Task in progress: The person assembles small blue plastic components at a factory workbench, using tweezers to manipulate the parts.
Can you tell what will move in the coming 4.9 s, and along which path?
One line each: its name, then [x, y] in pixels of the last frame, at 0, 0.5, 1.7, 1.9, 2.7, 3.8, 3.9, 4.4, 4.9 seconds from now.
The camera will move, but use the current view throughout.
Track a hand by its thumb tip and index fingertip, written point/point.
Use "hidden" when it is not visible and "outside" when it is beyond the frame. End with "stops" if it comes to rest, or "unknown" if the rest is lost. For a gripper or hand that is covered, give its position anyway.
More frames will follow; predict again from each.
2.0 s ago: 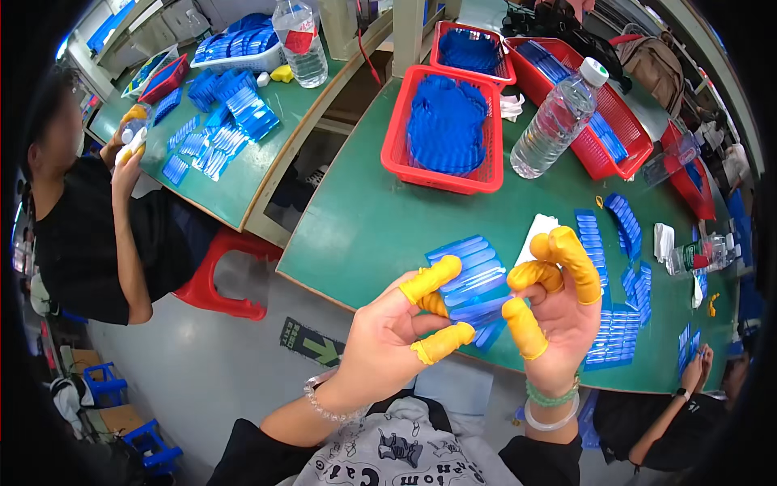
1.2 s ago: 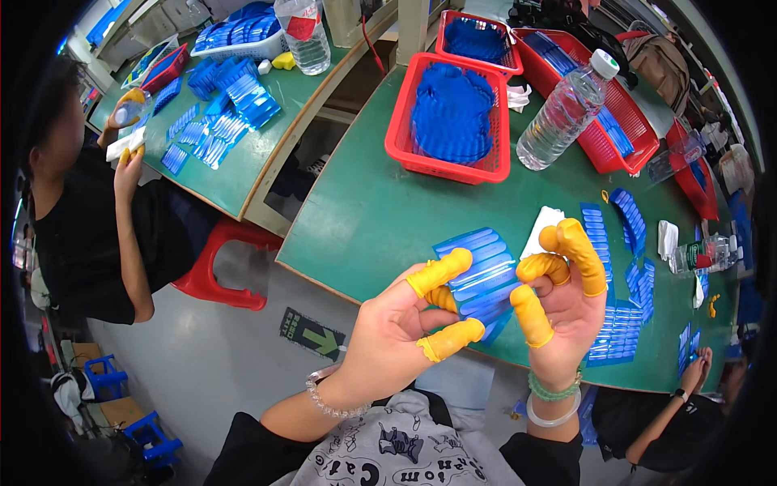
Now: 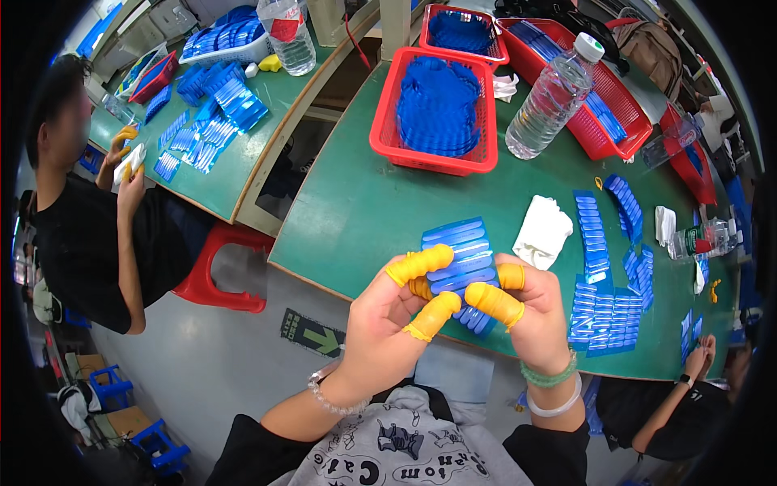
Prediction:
blue film sheet with a full row of strips: [459, 259] [441, 246] [435, 260] [424, 264] [453, 277] [458, 243] stops
blue film sheet with a gap in its strips: [583, 313] [583, 313] [583, 313] [583, 313] [583, 313] [583, 313] [580, 318] [567, 332] [529, 328]
left hand: [453, 308]/[446, 252] [433, 290]/[412, 246] [426, 305]/[384, 243] [422, 316]/[365, 244] [414, 280]/[397, 231] [424, 280]/[426, 260] [425, 285]/[430, 265] [460, 336]/[473, 323] [493, 372]/[505, 363]
right hand: [473, 297]/[467, 292] [448, 299]/[448, 284] [439, 296]/[453, 241] [436, 307]/[443, 251] [485, 299]/[502, 248] [531, 375]/[570, 354] [529, 377]/[564, 356] [548, 379]/[551, 370] [523, 384]/[526, 372]

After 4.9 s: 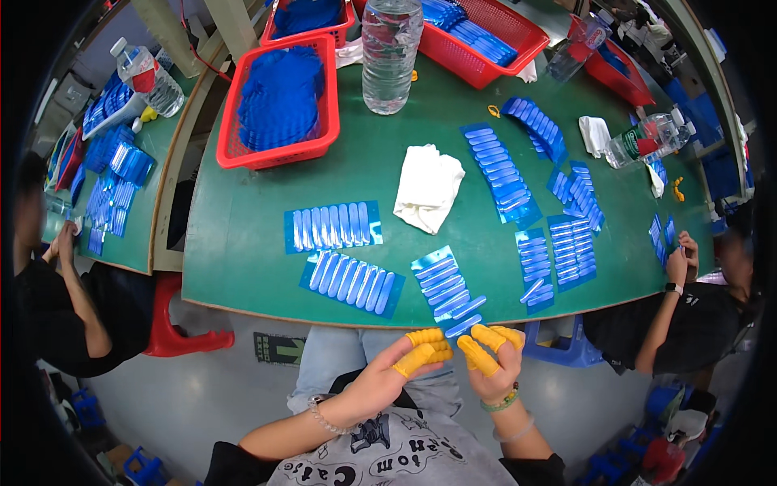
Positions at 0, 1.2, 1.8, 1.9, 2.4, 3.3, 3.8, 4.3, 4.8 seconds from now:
blue film sheet with a gap in its strips: [446, 292] [439, 276] stops
small blue plastic strip: [469, 306] hidden hidden hidden hidden [471, 275] stops
left hand: [422, 348]/[440, 333] [383, 370]/[390, 320] [405, 361]/[413, 321] [413, 349]/[418, 312] [410, 332]/[413, 292] [514, 441]/[555, 342] [512, 444]/[545, 353] [487, 437]/[507, 366] [503, 424]/[514, 351]
right hand: [470, 349]/[463, 339] [446, 313]/[478, 271] [451, 307]/[479, 266] [453, 310]/[481, 270] [448, 311]/[469, 268] [594, 330]/[577, 260] [592, 343]/[589, 275] [575, 329]/[567, 262] [557, 314]/[520, 250]

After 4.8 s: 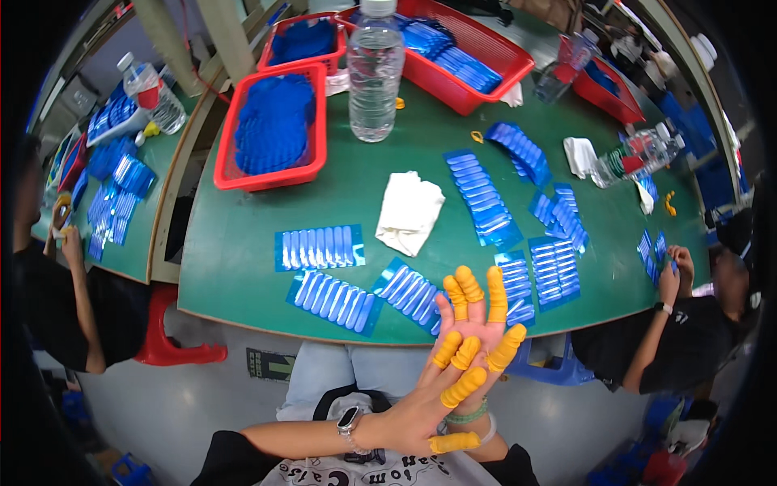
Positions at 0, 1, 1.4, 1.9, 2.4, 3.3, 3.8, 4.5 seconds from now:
blue film sheet with a gap in its strips: [413, 295] [420, 324] [412, 349] [389, 353] [349, 308] [350, 304] [353, 301] [360, 290]
small blue plastic strip: hidden hidden [417, 350] [395, 351] [357, 305] [350, 303] [351, 300] [363, 290]
small blue plastic strip: hidden hidden [426, 351] [407, 352] [369, 305] [363, 303] [364, 299] [379, 294]
left hand: [479, 438]/[485, 366] [398, 359]/[420, 349] [386, 351]/[412, 344] [393, 380]/[397, 358] [361, 330]/[360, 311] [362, 335]/[353, 295] [366, 334]/[353, 288] [376, 329]/[363, 284]
right hand: [528, 330]/[494, 271] [452, 370]/[448, 361] [448, 382]/[452, 376] [435, 381]/[437, 377] [425, 330]/[430, 309] [380, 307]/[376, 268] [379, 303]/[377, 259] [387, 287]/[386, 245]

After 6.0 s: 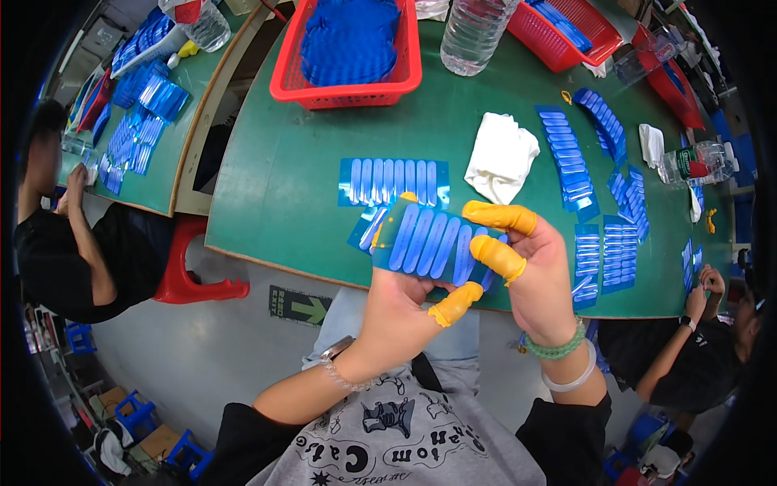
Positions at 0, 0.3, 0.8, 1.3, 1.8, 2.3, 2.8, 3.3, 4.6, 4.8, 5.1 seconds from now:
blue film sheet with a gap in its strips: [437, 244] [433, 247] [431, 249] [441, 243] [441, 237] [434, 231] [444, 236] [451, 238] [446, 231] [448, 234] [452, 240]
small blue plastic strip: [463, 255] [461, 259] [459, 262] [455, 259] [458, 253] [442, 262] [459, 253] stops
left hand: [470, 295]/[436, 214] [463, 300]/[411, 214] [467, 295]/[417, 219] [451, 286]/[346, 216] [457, 289]/[397, 209] [444, 273]/[431, 225] [450, 283]/[435, 216] [461, 292]/[447, 219] [450, 286]/[439, 222] stops
right hand: [479, 245]/[475, 213] [475, 251]/[470, 218] [475, 262]/[474, 224] [472, 266]/[479, 217] [477, 256]/[484, 213] [470, 266]/[475, 240] [494, 247]/[490, 236] [493, 249]/[493, 238] [480, 255]/[487, 242] [484, 251]/[489, 241] [485, 249]/[491, 238]

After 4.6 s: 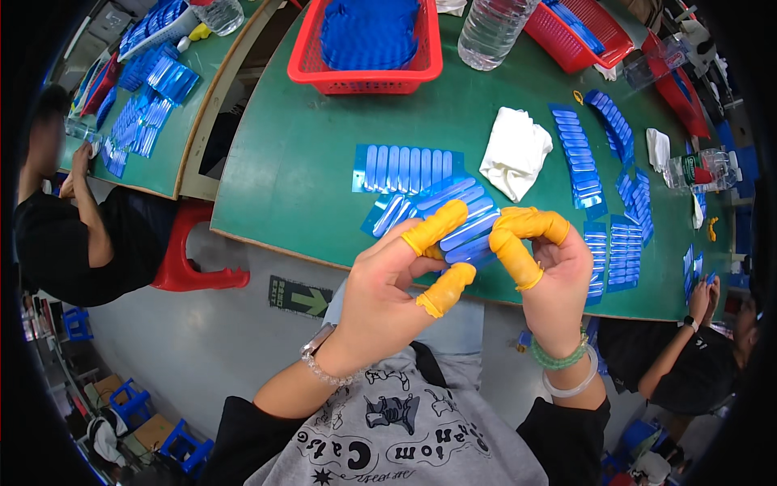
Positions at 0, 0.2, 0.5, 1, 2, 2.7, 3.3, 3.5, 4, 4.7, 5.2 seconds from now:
blue film sheet with a gap in its strips: [464, 220] [466, 223] [469, 229] [471, 233] [480, 245] [478, 245] [467, 234] [468, 226] [479, 229] stops
small blue plastic strip: [470, 230] [471, 229] [471, 232] [513, 208] [493, 226] [496, 240] [505, 220] [538, 208] [544, 178] [489, 228] [491, 237]
small blue plastic strip: [469, 249] [471, 247] [473, 247] [480, 248] [483, 263] [495, 286] [485, 273] [488, 279] [519, 291] [561, 311] [564, 334]
left hand: [466, 275]/[458, 210] [467, 283]/[459, 209] [468, 280]/[458, 206] [465, 276]/[452, 199] [459, 279]/[455, 198] [471, 285]/[462, 196] [459, 282]/[445, 192] [462, 290]/[443, 190] [486, 312]/[466, 203] [486, 296]/[478, 204] [469, 270]/[413, 174]
right hand: [497, 245]/[504, 232] [501, 241]/[506, 232] [501, 239]/[507, 229] [546, 215]/[545, 198] [521, 252]/[532, 236] [524, 262]/[537, 244] [522, 255]/[537, 232] [555, 236]/[571, 219] [562, 210]/[574, 194] [525, 251]/[520, 238] [536, 257]/[540, 242]

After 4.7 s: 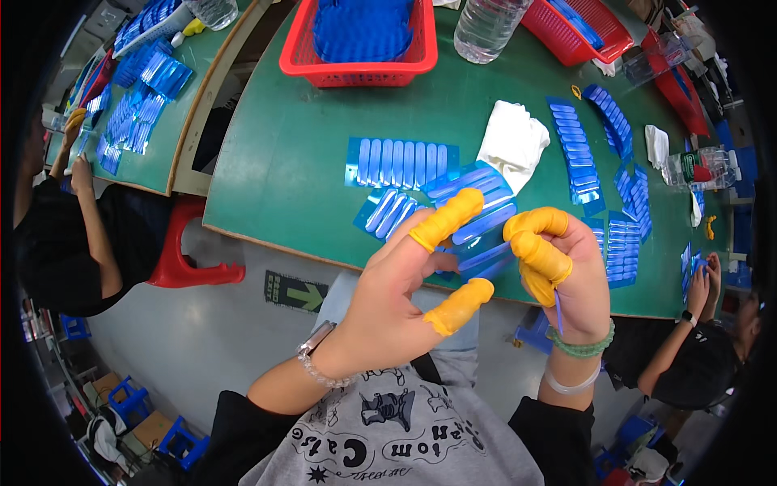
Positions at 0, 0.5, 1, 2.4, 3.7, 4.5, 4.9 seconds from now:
blue film sheet with a gap in its strips: [477, 220] [477, 222] [483, 238] [479, 215] [470, 207] [471, 200] [467, 208]
small blue plastic strip: [486, 224] [487, 232] [490, 248] [494, 239] [478, 228] [481, 214] [472, 220]
small blue plastic strip: [559, 310] [562, 333] [560, 329] [567, 291] [534, 279] [540, 293] [583, 270]
left hand: [482, 293]/[474, 199] [465, 266]/[407, 168] [466, 273]/[406, 178] [471, 271]/[434, 165] [470, 269]/[449, 188] [465, 259]/[447, 194] [460, 265]/[438, 200]
right hand: [522, 247]/[517, 234] [534, 253]/[538, 239] [524, 263]/[526, 248] [531, 224]/[517, 220] [511, 215]/[507, 204] [540, 210]/[532, 186] [603, 176]/[588, 150]

